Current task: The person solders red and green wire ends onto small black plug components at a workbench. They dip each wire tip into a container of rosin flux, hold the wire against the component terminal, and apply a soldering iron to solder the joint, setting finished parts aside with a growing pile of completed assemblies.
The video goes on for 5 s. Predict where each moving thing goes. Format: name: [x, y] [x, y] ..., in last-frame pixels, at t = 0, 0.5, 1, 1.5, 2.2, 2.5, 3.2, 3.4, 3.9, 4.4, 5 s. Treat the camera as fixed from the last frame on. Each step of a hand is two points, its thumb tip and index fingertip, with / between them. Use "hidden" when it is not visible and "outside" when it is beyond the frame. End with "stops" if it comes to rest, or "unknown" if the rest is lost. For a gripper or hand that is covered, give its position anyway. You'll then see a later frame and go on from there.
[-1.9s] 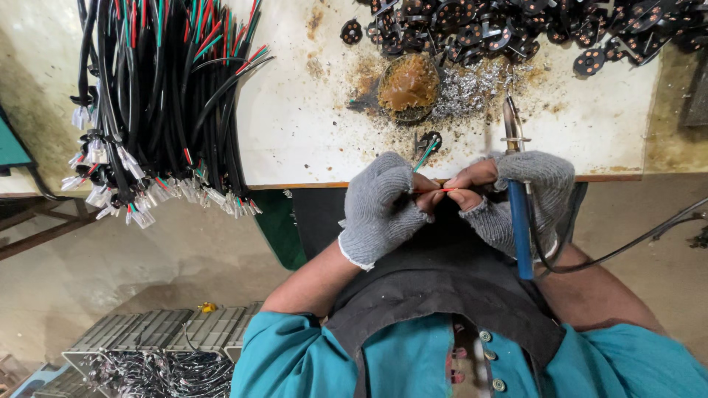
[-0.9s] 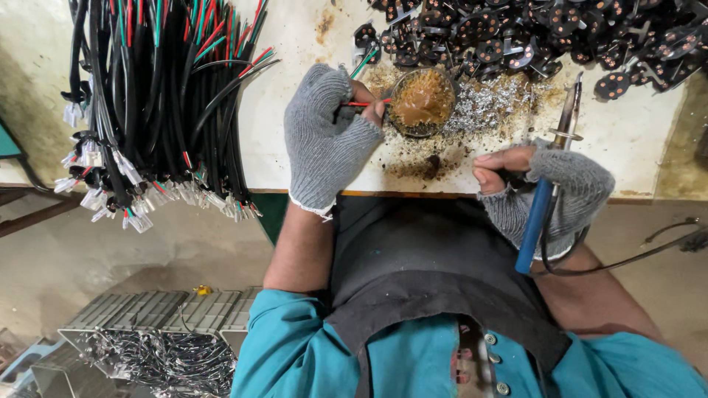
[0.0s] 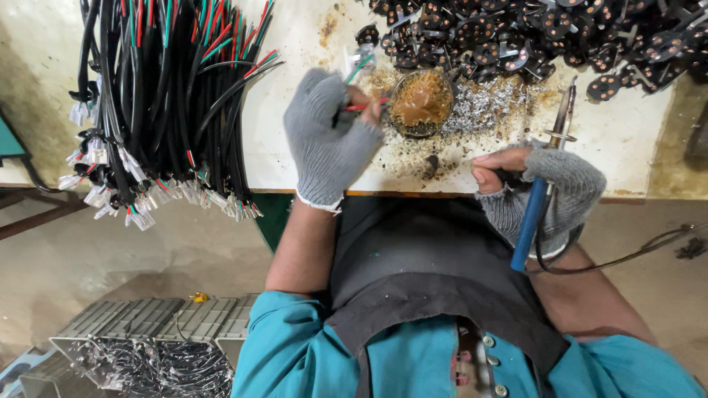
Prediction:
blue-handled soldering iron: [542, 177] [528, 217] [482, 204] [482, 193] [495, 239] [490, 237] [484, 239] [496, 241] [494, 244] [485, 246] [481, 240]
cable with black plug attached: [350, 93] [423, 214] [418, 185] [424, 170] [427, 166] [426, 163] stops
left hand: [375, 103]/[358, 107] [443, 247]/[425, 232] [423, 210]/[414, 192] [421, 198]/[416, 176] [426, 183]/[415, 180] [427, 178]/[413, 179] [426, 186]/[413, 181] [427, 180]/[415, 177] stops
right hand: [476, 165]/[506, 161] [457, 216]/[469, 178] [441, 186]/[448, 173] [449, 183]/[449, 180] [457, 232]/[464, 202] [466, 228]/[467, 213] [457, 226]/[473, 239] [465, 228]/[468, 214] [470, 233]/[467, 224] [459, 235]/[477, 243] [454, 222]/[466, 225]

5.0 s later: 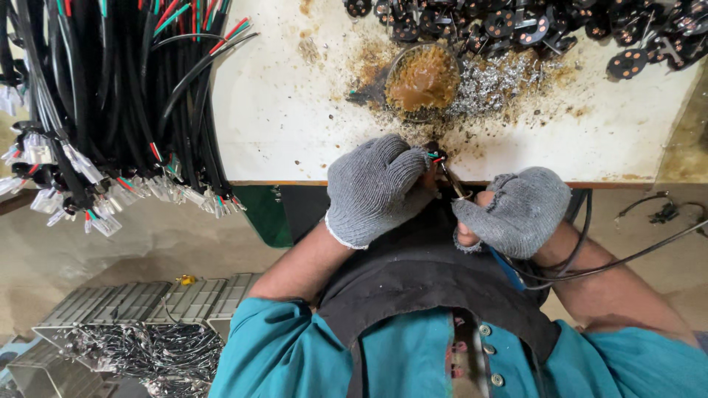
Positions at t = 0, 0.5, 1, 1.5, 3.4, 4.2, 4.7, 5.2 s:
blue-handled soldering iron: [485, 232] [493, 238] [496, 239] [519, 180] [494, 210] [633, 67] [603, 155] [522, 208]
round black plug component: hidden hidden hidden hidden hidden hidden [513, 139] [458, 171]
left hand: [433, 176]/[419, 175] [431, 174]/[417, 175] [431, 174]/[420, 169] [433, 169]/[422, 163] [532, 167]/[624, 23] [445, 213]/[440, 190] [447, 181]/[457, 157] [451, 174]/[447, 153]
right hand: [457, 214]/[469, 216] [466, 228]/[461, 216] [469, 231]/[472, 227] [480, 181]/[498, 144] [471, 181]/[472, 164] [585, 34]/[645, 10] [514, 153]/[598, 127] [480, 198]/[478, 178]

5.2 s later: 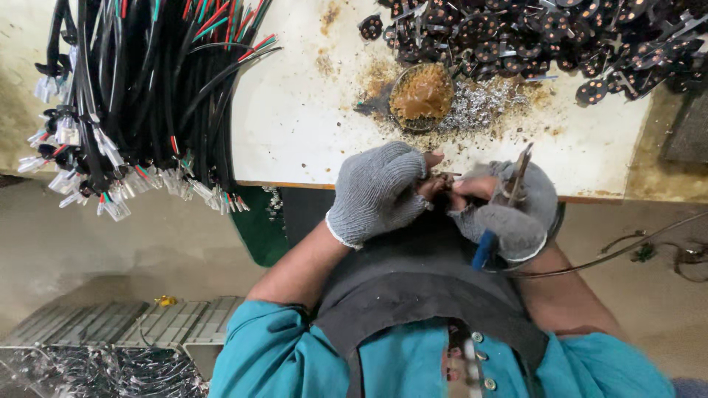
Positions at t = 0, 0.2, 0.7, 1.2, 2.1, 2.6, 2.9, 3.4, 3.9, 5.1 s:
blue-handled soldering iron: [500, 216] [496, 218] [495, 219] [498, 206] [541, 187] [524, 190] [522, 193] [560, 182] [536, 180] [516, 231]
round black plug component: [442, 181] [444, 187] [443, 184] [444, 177] [463, 182] [451, 188] [452, 190] [479, 182] [459, 178] [446, 196]
left hand: [437, 184]/[434, 164] [435, 183]/[426, 176] [432, 189]/[427, 178] [436, 198]/[440, 179] [441, 176]/[446, 158] [440, 192]/[435, 179] [435, 198]/[433, 175] [434, 177]/[452, 159] [446, 194]/[438, 182] [436, 203]/[426, 189]
right hand: [463, 207]/[460, 189] [453, 212]/[453, 194] [445, 211]/[459, 200] [457, 189]/[454, 187] [468, 189]/[478, 185] [464, 190]/[498, 172] [460, 194]/[467, 188] [488, 182]/[499, 175] [473, 181]/[522, 166] [465, 198]/[473, 201]

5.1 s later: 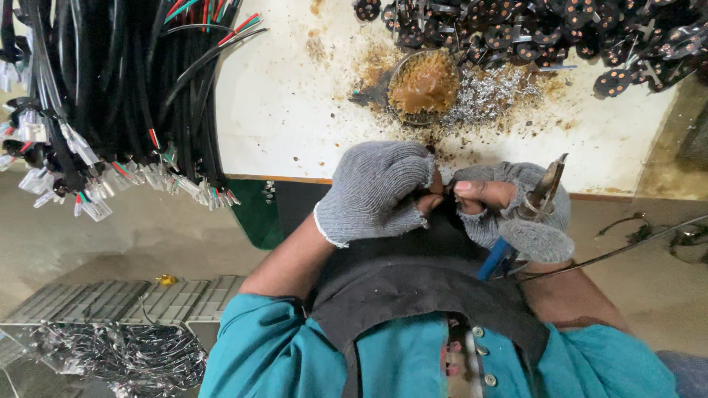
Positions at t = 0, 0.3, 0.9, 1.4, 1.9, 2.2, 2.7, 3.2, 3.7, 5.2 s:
blue-handled soldering iron: [520, 227] [518, 227] [560, 179] [568, 158] [545, 159] [543, 160] [571, 196] [515, 190] [502, 197] [487, 169]
round black plug component: [448, 191] [447, 193] [476, 188] [487, 185] [472, 183] [470, 181] [489, 194] [445, 200] [439, 181] [434, 145]
left hand: [438, 203]/[428, 189] [441, 207]/[428, 189] [444, 175]/[430, 166] [447, 198]/[454, 172] [447, 200]/[443, 176] [447, 189]/[441, 173] [434, 188]/[423, 183] [410, 179]/[413, 169] [424, 197]/[430, 178] [309, 134]/[313, 124]
right hand: [468, 191]/[476, 194] [462, 196]/[470, 192] [489, 190]/[498, 180] [499, 172]/[515, 159] [487, 174]/[509, 142] [484, 169]/[510, 144] [519, 203]/[519, 175] [478, 197]/[462, 188] [453, 182]/[472, 182] [431, 164]/[470, 138]

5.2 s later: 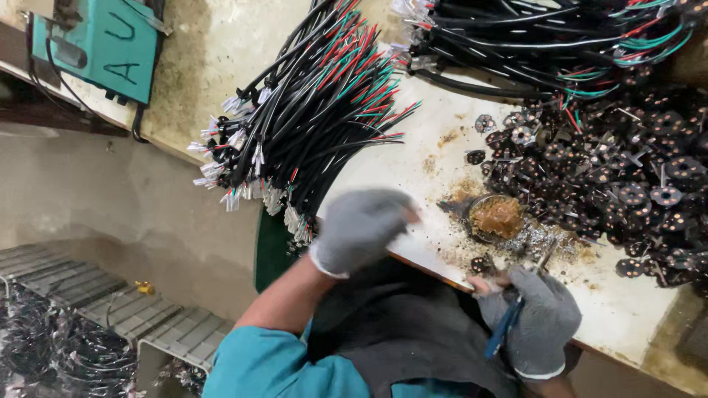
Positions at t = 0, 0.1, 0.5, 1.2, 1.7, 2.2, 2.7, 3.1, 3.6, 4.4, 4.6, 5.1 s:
blue-handled soldering iron: [520, 301] [514, 302] [514, 297] [580, 356] [540, 343] [545, 328] [549, 331] [543, 329] [538, 337] [534, 335] [537, 335] [565, 316]
black cable with red wire: hidden hidden hidden [451, 310] [443, 304] [445, 298] [451, 302] [454, 304] [435, 308] [447, 296] [447, 297] [441, 284]
left hand: [407, 224]/[411, 218] [334, 152]/[330, 152] [317, 149]/[305, 143] [407, 322]/[413, 300] [451, 319]/[451, 306] [459, 310]/[453, 302] [462, 308]/[459, 302] [459, 319]/[467, 299] [452, 328]/[454, 311] [468, 314]/[464, 301] [471, 312]/[462, 298] [452, 297]/[447, 285]
right hand: [476, 280]/[513, 273] [473, 278]/[512, 271] [475, 270]/[506, 266] [509, 316]/[516, 309] [483, 318]/[498, 313] [487, 314]/[537, 310] [496, 320]/[523, 312] [485, 320]/[508, 309] [477, 326]/[486, 321] [476, 322]/[486, 314] [483, 317]/[492, 314] [518, 287]/[560, 295]

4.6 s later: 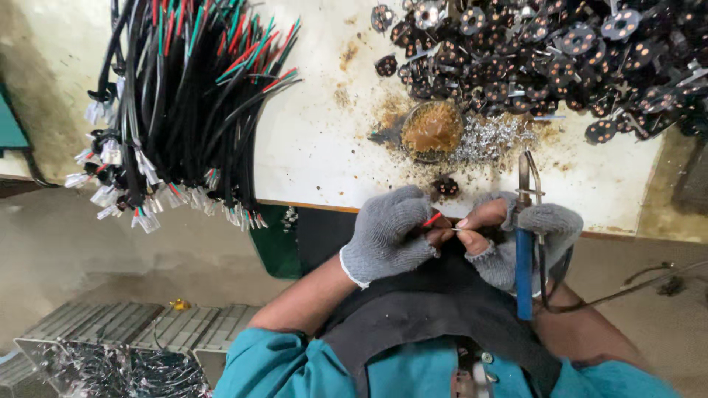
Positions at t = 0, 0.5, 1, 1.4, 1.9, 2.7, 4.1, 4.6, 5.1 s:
blue-handled soldering iron: [524, 234] [544, 208] [545, 211] [483, 215] [486, 206] [490, 204] [532, 266] [523, 225] [520, 234]
black cable with red wire: [419, 229] [397, 222] hidden hidden hidden hidden hidden hidden hidden
black cable with red and green wires: hidden hidden hidden hidden hidden [152, 156] [439, 233] [431, 223] [425, 225]
left hand: [443, 238]/[431, 226] [413, 233]/[404, 222] outside/[16, 28] [349, 179]/[341, 171] [190, 84]/[158, 71] [180, 214]/[197, 183] [444, 243]/[440, 241] [438, 228]/[424, 223] [434, 233]/[418, 225]
right hand: [464, 235]/[473, 229] [489, 193]/[534, 186] [492, 195]/[542, 185] [433, 204]/[468, 188] [439, 189]/[474, 177] [441, 190]/[465, 182] [461, 255]/[468, 245] [455, 222]/[469, 218] [451, 233]/[460, 223]

